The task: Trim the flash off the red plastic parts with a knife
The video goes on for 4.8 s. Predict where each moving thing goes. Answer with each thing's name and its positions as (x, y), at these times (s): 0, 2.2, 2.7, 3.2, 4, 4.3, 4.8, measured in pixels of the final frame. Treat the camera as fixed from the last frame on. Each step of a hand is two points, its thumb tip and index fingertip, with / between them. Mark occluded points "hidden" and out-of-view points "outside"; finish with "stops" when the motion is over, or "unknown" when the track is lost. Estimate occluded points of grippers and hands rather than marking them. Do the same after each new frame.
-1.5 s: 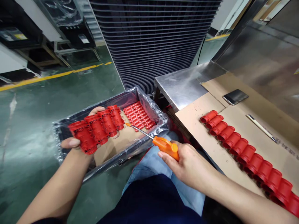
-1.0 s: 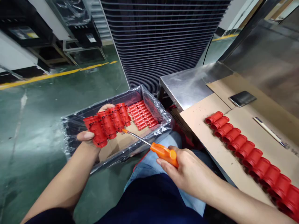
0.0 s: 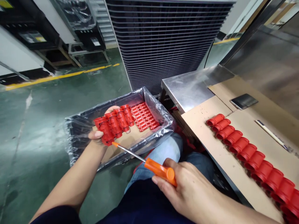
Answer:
orange air blow gun: (156, 169) (165, 158) stops
yellow-handled trimming knife: hidden (186, 154) (192, 163) (189, 165) (190, 165) (192, 165) (195, 168)
bunch of red plastic parts: (114, 124) (136, 134) (124, 116) (128, 129) (127, 128) (127, 128) (128, 112)
left hand: (102, 133)/(112, 107) (114, 136)/(147, 115) (129, 113)/(125, 105) (130, 133)/(129, 125) (147, 134)/(146, 130) (144, 132)/(143, 130) (132, 115)/(131, 112)
right hand: (155, 177)/(164, 180) (179, 164)/(177, 164) (186, 169)/(185, 169) (184, 170)/(183, 172) (185, 166)/(185, 171) (186, 168)/(185, 171) (184, 170)/(184, 170)

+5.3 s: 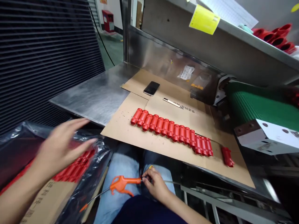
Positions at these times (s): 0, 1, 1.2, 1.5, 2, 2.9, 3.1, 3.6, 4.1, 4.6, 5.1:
orange air blow gun: (121, 184) (121, 184) (121, 184) (121, 184) (121, 184) (122, 184) (129, 186) (135, 190) (107, 223) (106, 188) (104, 190)
yellow-handled trimming knife: (150, 168) (155, 169) (155, 169) (156, 169) (154, 168) (142, 189) (151, 196) hidden hidden hidden hidden
bunch of red plastic parts: (145, 120) (145, 120) (145, 120) (143, 122) (145, 122) (131, 131) (125, 135) (8, 209) outside outside outside
left hand: (100, 139)/(98, 116) (144, 131)/(150, 107) (133, 132)/(139, 108) (133, 128)/(141, 112) (151, 120)/(137, 103) unknown
right hand: (144, 178)/(142, 178) (150, 178)/(148, 179) (151, 178)/(149, 180) (151, 178)/(150, 181) (149, 177)/(148, 179) (131, 190)/(133, 189) (137, 199)/(138, 196) (128, 204)/(133, 207) outside (93, 207)/(116, 206) (94, 208)/(115, 204)

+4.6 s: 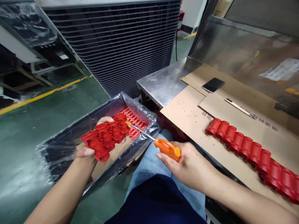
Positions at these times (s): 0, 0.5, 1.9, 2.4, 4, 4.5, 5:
orange air blow gun: (164, 147) (160, 149) (170, 152) (161, 165) (158, 161) (158, 161) (157, 159)
bunch of red plastic parts: (107, 137) (96, 136) (99, 143) (104, 145) (81, 134) (101, 141) (104, 144)
left hand: (87, 154)/(110, 120) (76, 151)/(101, 117) (103, 165)/(109, 126) (113, 173)/(109, 126) (75, 152)/(107, 132) (117, 165)/(107, 126) (118, 166)/(109, 126)
right hand: (159, 153)/(172, 163) (156, 155)/(168, 163) (161, 155)/(165, 161) (155, 167)/(159, 172) (154, 162)/(156, 166) (154, 163)/(156, 167) (154, 159)/(158, 157)

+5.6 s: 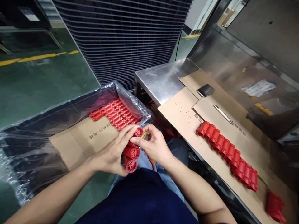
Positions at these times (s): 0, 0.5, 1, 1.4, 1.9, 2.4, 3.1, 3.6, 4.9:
yellow-handled trimming knife: (144, 134) (145, 135) (146, 136) (146, 136) (146, 136) (146, 135) (145, 135) (145, 135) (142, 127)
bunch of red plastic parts: (133, 149) (134, 148) (133, 148) (132, 149) (131, 149) (130, 148) (129, 149) (129, 148) (129, 156)
left hand: (126, 164)/(134, 128) (127, 165)/(136, 127) (125, 164)/(137, 126) (123, 165)/(136, 127) (123, 165)/(135, 127) (123, 167)/(134, 127) (123, 167)/(133, 127) (122, 166)/(133, 127) (121, 176)/(137, 131)
right hand: (128, 138)/(142, 135) (136, 135)/(139, 134) (134, 139)/(140, 137) (133, 140)/(141, 138) (133, 139)/(139, 138) (132, 138)/(140, 138) (131, 138)/(140, 138) (130, 138)/(140, 137) (136, 140)/(138, 143)

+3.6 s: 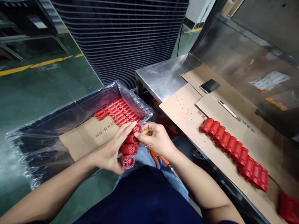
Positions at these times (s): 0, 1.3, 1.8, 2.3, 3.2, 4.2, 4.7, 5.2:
yellow-handled trimming knife: (145, 132) (142, 124) (170, 126) (169, 143) (165, 149) (164, 156) (162, 158) (168, 164)
bunch of red plastic parts: (131, 145) (130, 152) (127, 154) (104, 137) (106, 128) (108, 122) (109, 121) hidden
left hand: (124, 163)/(133, 124) (123, 172)/(137, 128) (116, 188)/(132, 128) (113, 165)/(129, 123) (111, 126)/(110, 120) (113, 128)/(107, 114) (114, 126)/(103, 116) (184, 130)/(201, 115)
right hand: (130, 135)/(140, 134) (136, 136)/(138, 140) (171, 126)/(174, 137) (168, 134)/(165, 137) (166, 141)/(163, 145) (163, 148)/(162, 153) (163, 149)/(161, 154) (168, 157)/(166, 159)

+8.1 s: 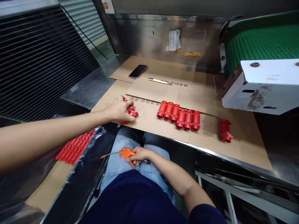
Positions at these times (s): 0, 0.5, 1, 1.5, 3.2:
orange air blow gun: (126, 153) (126, 154) (126, 167) (83, 169) (65, 179)
bunch of red plastic parts: (130, 112) (130, 111) (53, 135) (34, 156) hidden
left hand: (135, 119)/(133, 106) (134, 121)/(133, 106) (16, 142)/(57, 116) (15, 170)/(37, 140) unknown
right hand: (127, 161)/(128, 160) (126, 158)/(127, 158) (116, 171)/(121, 172) (59, 177)/(74, 181) (36, 193)/(59, 189)

